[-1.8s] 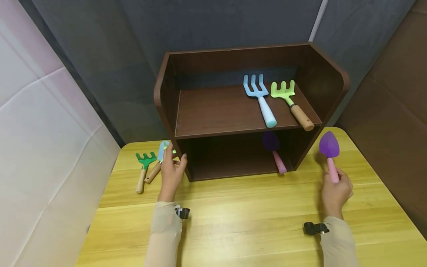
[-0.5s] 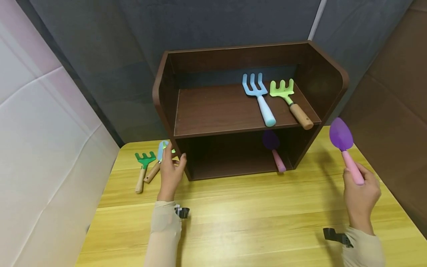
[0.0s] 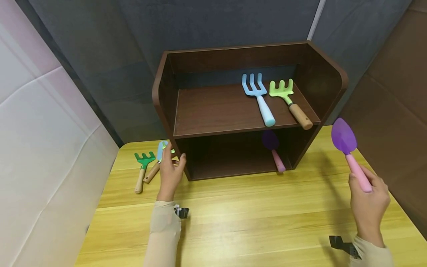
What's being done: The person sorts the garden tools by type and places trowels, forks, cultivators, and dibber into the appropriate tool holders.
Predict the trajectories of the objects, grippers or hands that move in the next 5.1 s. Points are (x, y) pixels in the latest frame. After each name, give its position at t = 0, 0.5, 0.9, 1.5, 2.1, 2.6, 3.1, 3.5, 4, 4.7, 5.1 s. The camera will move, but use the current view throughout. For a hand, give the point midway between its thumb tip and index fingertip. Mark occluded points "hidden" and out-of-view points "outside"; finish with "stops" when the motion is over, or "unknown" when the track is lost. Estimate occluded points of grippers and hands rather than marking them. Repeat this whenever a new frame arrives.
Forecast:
purple trowel with pink handle: (348, 154) (350, 158) (349, 163) (343, 171) (326, 175) (308, 172) (292, 165) (280, 161) (269, 160) (259, 157) (256, 156)
right hand: (345, 169) (351, 177) (353, 183) (348, 192) (330, 196) (312, 191) (294, 182) (282, 177) (269, 173) (256, 170) (252, 167)

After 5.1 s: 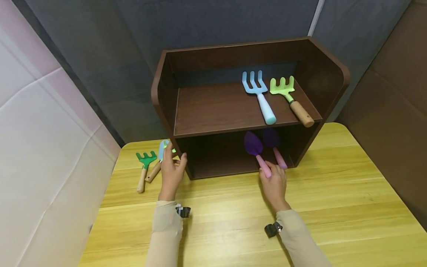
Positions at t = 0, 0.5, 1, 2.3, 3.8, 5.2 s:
right hand: (254, 166) (251, 163) (249, 163) (246, 162) (267, 148) (303, 136)

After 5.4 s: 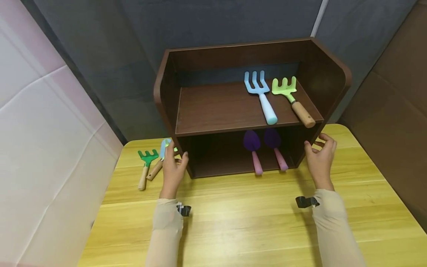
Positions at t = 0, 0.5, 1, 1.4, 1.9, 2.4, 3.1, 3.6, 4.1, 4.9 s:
left hand: (173, 145) (174, 148) (164, 151) (152, 155) (146, 160) (145, 166) (136, 169) (135, 171) (133, 175) (135, 177)

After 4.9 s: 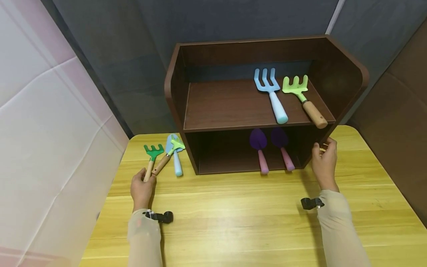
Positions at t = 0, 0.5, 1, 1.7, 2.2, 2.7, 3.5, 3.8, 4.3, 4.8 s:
dark green hand rake with pale wooden handle: (151, 161) (152, 161) (150, 162) (149, 162) (145, 158) (140, 146) (132, 132) (130, 126) (128, 114) (127, 91)
left hand: (141, 171) (142, 172) (139, 171) (136, 170) (133, 166) (127, 155) (119, 143) (115, 138) (113, 128) (111, 109)

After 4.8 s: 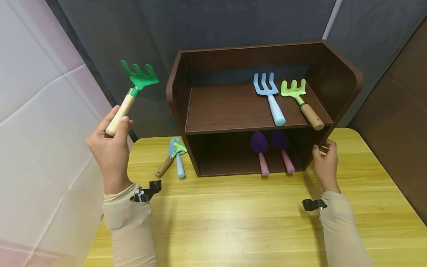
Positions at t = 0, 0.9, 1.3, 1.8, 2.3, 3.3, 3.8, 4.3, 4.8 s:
dark green hand rake with pale wooden handle: (131, 96) (152, 81) (164, 81) (177, 89) (188, 100) (196, 112) (198, 114) stops
left hand: (116, 112) (134, 98) (146, 99) (160, 106) (171, 114) (180, 123) (183, 124) (184, 124) (189, 124)

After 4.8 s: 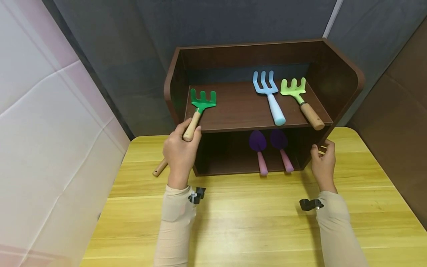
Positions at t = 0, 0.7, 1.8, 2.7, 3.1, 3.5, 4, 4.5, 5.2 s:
dark green hand rake with pale wooden handle: (198, 112) (199, 112) (200, 111) (202, 104) stops
left hand: (187, 123) (193, 126) (190, 130) (190, 127) (178, 127) (162, 131) (152, 140) (149, 147) (149, 156)

